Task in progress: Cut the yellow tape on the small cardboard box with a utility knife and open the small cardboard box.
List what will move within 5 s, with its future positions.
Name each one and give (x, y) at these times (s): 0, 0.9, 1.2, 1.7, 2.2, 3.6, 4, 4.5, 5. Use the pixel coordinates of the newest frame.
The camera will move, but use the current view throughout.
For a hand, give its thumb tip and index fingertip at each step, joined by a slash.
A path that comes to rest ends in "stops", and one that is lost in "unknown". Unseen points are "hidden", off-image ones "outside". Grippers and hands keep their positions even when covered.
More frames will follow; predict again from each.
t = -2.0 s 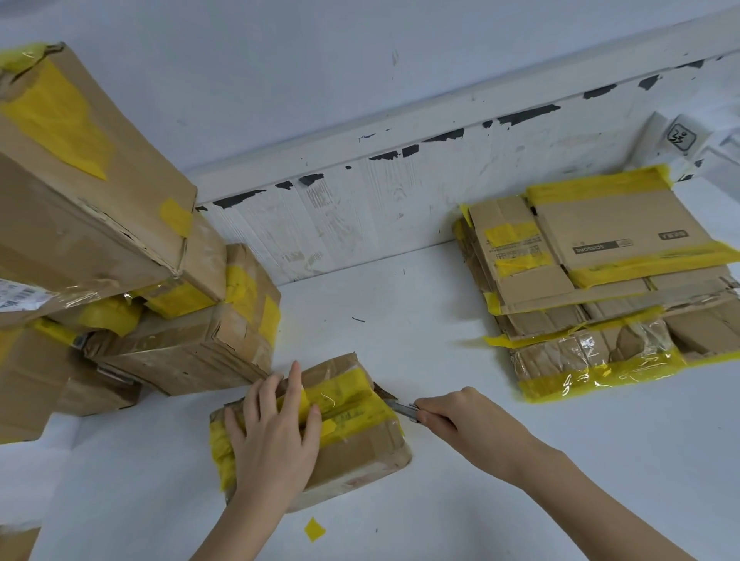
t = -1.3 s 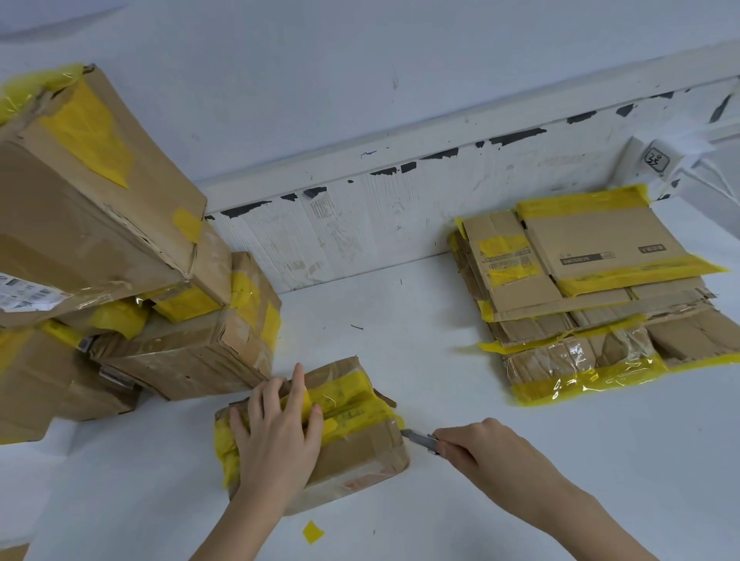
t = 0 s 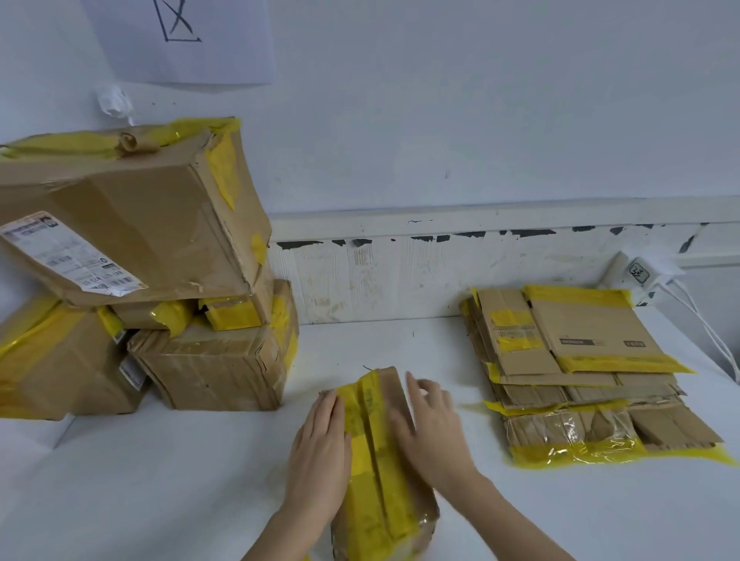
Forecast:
small cardboard box with yellow tape: (377, 465) (387, 466) (398, 466) (375, 476) (379, 474) (350, 451) (360, 454) (360, 453) (348, 459)
utility knife: hidden (485, 511) (485, 511) (485, 511) (485, 511) (485, 511) (455, 443) (366, 352) (312, 383)
left hand: (348, 420)/(341, 379) (336, 432)/(336, 383) (389, 439)/(350, 377) (292, 444)/(275, 406) (349, 436)/(337, 473) (316, 392)/(282, 366) (317, 409)/(286, 390) (305, 387)/(307, 373) (306, 379)/(313, 380)
right hand: (388, 404)/(406, 364) (422, 416)/(411, 375) (421, 415)/(431, 396) (424, 413)/(434, 371) (393, 435)/(412, 445) (417, 501)/(394, 449) (458, 450)/(470, 458) (384, 368)/(374, 338) (356, 394)/(343, 377)

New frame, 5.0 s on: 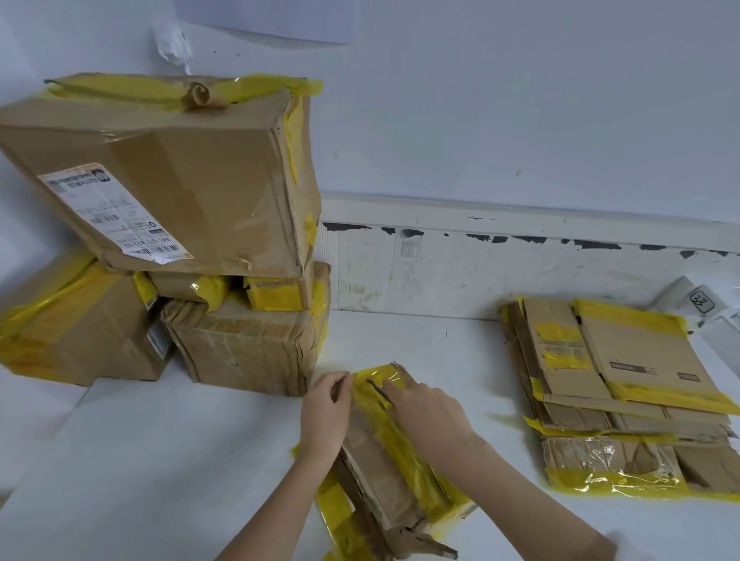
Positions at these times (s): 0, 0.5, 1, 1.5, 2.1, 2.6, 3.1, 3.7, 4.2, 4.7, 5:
small cardboard box with yellow tape: (384, 463) (379, 466) (387, 466) (388, 471) (397, 456) (402, 451) (397, 456) (392, 458) (394, 460) (392, 453) (376, 443)
utility knife: (384, 393) (394, 421) (426, 447) (461, 474) (500, 402) (488, 396) (483, 415) (498, 458) (511, 477) (486, 476) (472, 439)
left hand: (345, 373)/(351, 374) (348, 374)/(355, 379) (347, 373)/(347, 371) (314, 401)/(314, 402) (356, 431)/(348, 378) (397, 392)/(398, 359) (392, 393)/(392, 359) (390, 395)/(392, 361) (394, 394)/(397, 359) (367, 409)/(342, 353) (383, 451)/(366, 404)
right hand: (401, 398)/(386, 377) (424, 428)/(402, 421) (476, 497)/(448, 497) outside/(451, 467) (504, 414)/(482, 379) (496, 404)/(473, 395) (491, 426)/(466, 399) (501, 457)/(473, 442) (517, 466)/(486, 451) (444, 471)/(447, 460) (436, 438)/(440, 429)

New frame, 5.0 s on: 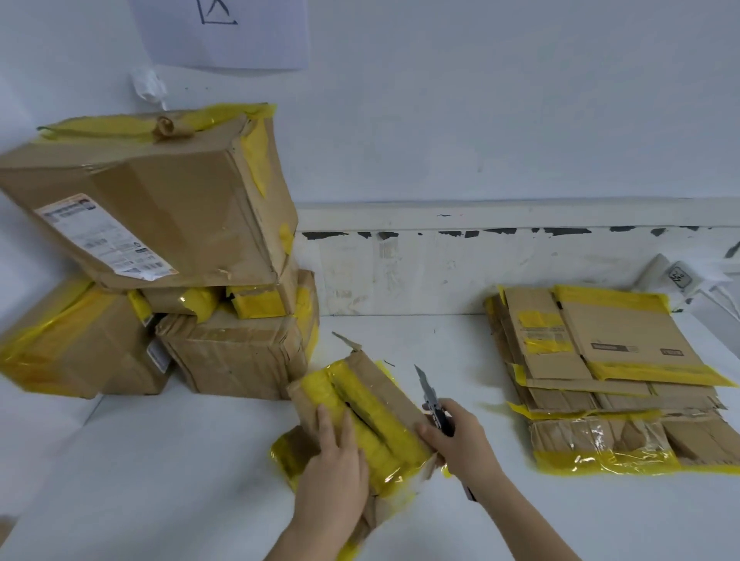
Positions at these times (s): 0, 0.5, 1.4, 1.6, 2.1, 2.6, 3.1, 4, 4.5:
small cardboard box with yellow tape: (358, 434) (391, 456) (387, 463) (384, 466) (383, 470) (388, 468) (391, 458) (380, 439) (369, 458)
utility knife: (441, 419) (439, 355) (481, 414) (488, 431) (504, 470) (535, 488) (487, 446) (508, 492) (508, 492)
left hand: (365, 440)/(349, 398) (391, 421)/(382, 386) (383, 429)/(372, 405) (371, 443)/(372, 398) (367, 441)/(371, 396) (379, 441)/(369, 397) (376, 437)/(342, 395) (351, 413)/(351, 407) (330, 420)/(348, 418)
right hand: (417, 426)/(420, 417) (416, 364)/(415, 360) (474, 418)/(464, 424) (482, 439)/(469, 445) (491, 480)/(473, 475) (510, 495)/(499, 470) (495, 462)/(486, 433) (375, 496)/(410, 451) (373, 461)/(408, 399)

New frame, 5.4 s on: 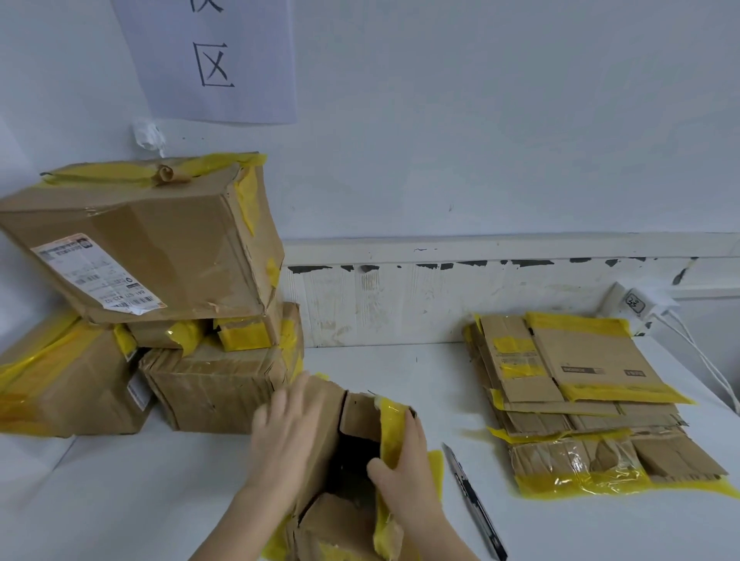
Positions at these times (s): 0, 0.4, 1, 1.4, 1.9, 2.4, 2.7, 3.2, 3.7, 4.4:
small cardboard box with yellow tape: (349, 474) (365, 487) (363, 477) (366, 479) (364, 481) (360, 476) (362, 474) (363, 466) (357, 464) (353, 455)
utility knife: (475, 503) (475, 503) (469, 453) (462, 425) (457, 428) (459, 438) (462, 449) (464, 461) (449, 459) (449, 459)
left hand: (297, 453)/(321, 387) (396, 467)/(390, 447) (393, 525)/(374, 455) (383, 535)/(368, 465) (383, 526)/(368, 463) (385, 519)/(374, 459) (385, 508)/(374, 452) (373, 493)/(391, 486) (389, 479)/(388, 429) (345, 529)/(339, 463)
right hand: (369, 458)/(405, 403) (421, 448)/(427, 429) (458, 468)/(465, 473) (444, 432)/(445, 437) (437, 426)/(440, 420) (440, 440)/(442, 431) (449, 477)/(459, 463) (489, 517)/(477, 486) (453, 426)/(437, 412) (385, 423)/(368, 411)

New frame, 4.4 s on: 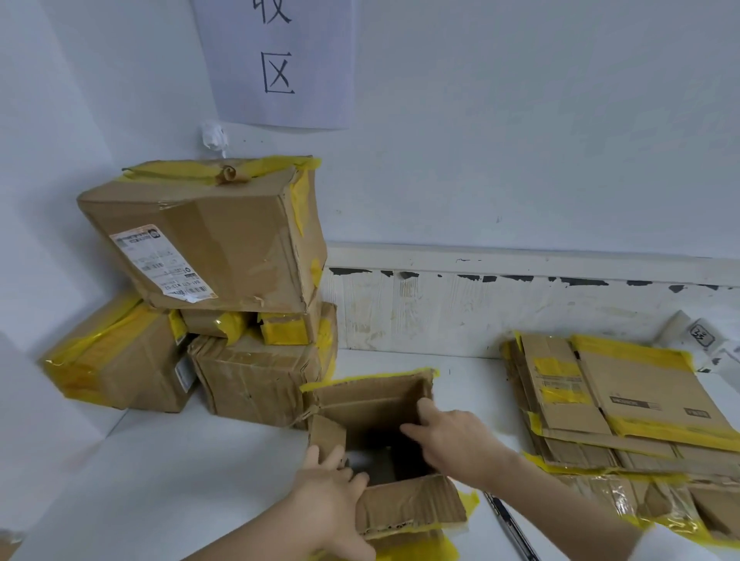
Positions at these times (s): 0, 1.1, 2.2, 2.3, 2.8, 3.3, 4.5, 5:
small cardboard box with yellow tape: (382, 463) (370, 446) (358, 416) (362, 419) (372, 415) (373, 403) (616, 384) (615, 399)
left hand: (369, 536)/(366, 468) (339, 441)/(314, 367) (277, 378)/(280, 358) (253, 372)/(280, 362) (289, 418)/(321, 404) (313, 388)/(306, 371) (547, 355)/(537, 337) (573, 392)/(551, 357)
right hand: (416, 434)/(399, 420) (418, 457)/(419, 380) (408, 388)/(461, 327) (409, 401)/(464, 325) (408, 402)/(486, 328) (424, 366)/(479, 318) (680, 361)/(693, 343) (642, 391)/(656, 364)

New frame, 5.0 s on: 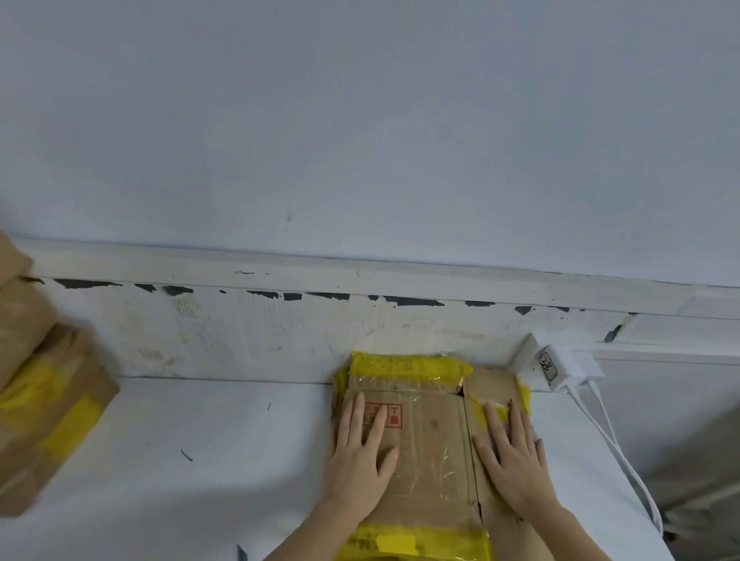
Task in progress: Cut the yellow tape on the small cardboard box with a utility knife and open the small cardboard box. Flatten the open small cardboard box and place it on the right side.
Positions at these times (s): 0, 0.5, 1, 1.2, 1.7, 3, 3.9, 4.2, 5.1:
small cardboard box with yellow tape: (430, 457) (426, 454) (422, 470) stops
utility knife: (242, 553) (242, 553) (242, 553) (242, 553) (242, 553) (242, 553) (242, 553) outside hidden
large cardboard box with white shipping label: (12, 260) (12, 260) (12, 260) (12, 260) (102, 248) (264, 478) (254, 485) (248, 488) (267, 481)
left hand: (395, 440)/(377, 394) (376, 449)/(358, 391) outside outside outside outside outside/(22, 524) outside outside/(1, 510)
right hand: (476, 434)/(499, 398) (462, 450)/(474, 418) (304, 404)/(313, 394) (47, 281)/(57, 293) outside outside outside outside (28, 481)/(30, 406)

